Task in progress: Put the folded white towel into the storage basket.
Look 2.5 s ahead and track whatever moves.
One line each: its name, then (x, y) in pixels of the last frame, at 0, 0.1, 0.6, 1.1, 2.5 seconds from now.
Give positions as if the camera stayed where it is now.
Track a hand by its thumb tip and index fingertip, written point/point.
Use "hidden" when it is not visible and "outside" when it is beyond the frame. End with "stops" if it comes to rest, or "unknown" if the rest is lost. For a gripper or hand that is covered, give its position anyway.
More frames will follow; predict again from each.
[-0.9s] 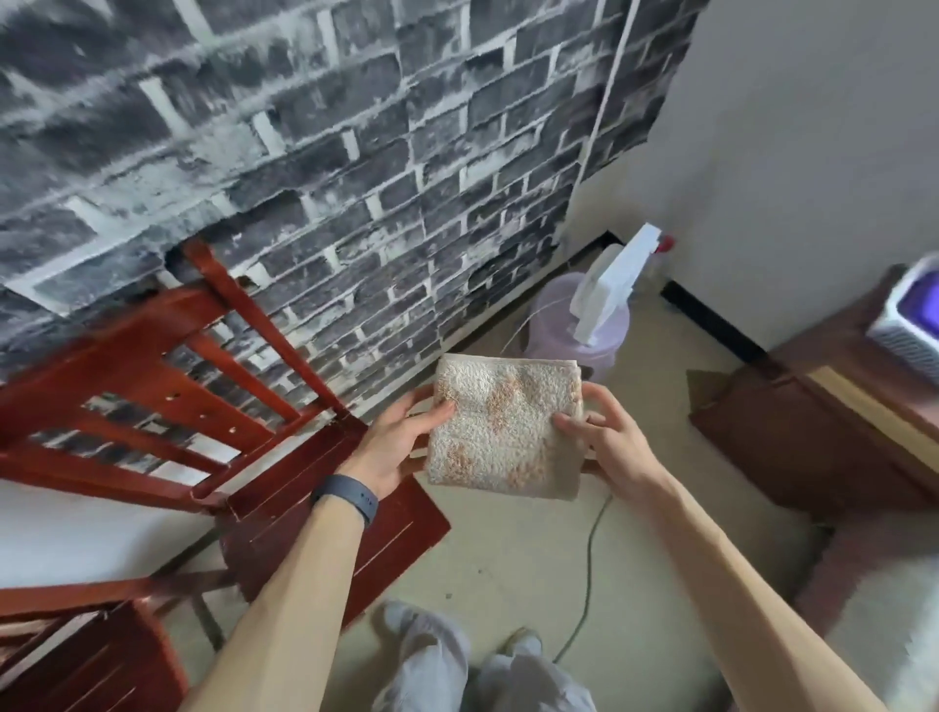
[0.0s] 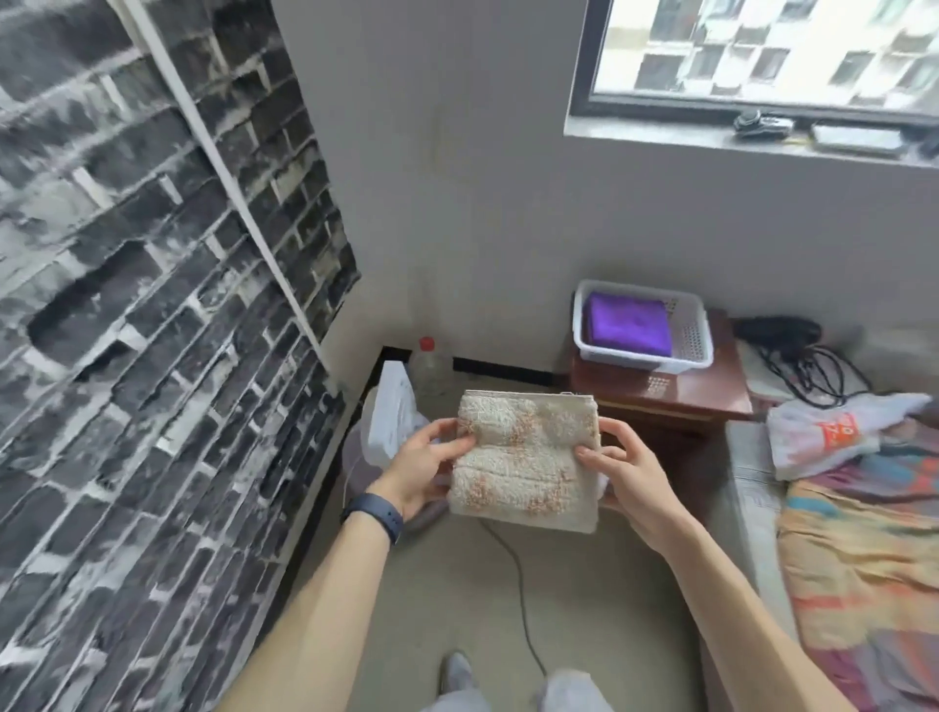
folded white floral towel: (525, 460) (542, 439) (630, 353) (655, 313) (629, 324)
left hand: (476, 438)/(474, 426) (495, 415)/(495, 406) (598, 327)/(595, 325) (627, 296)/(624, 299) (619, 324)/(610, 303)
right hand: (577, 452)/(579, 425) (595, 434)/(598, 409) (671, 354)/(675, 342) (687, 307)/(687, 305) (639, 321)/(642, 308)

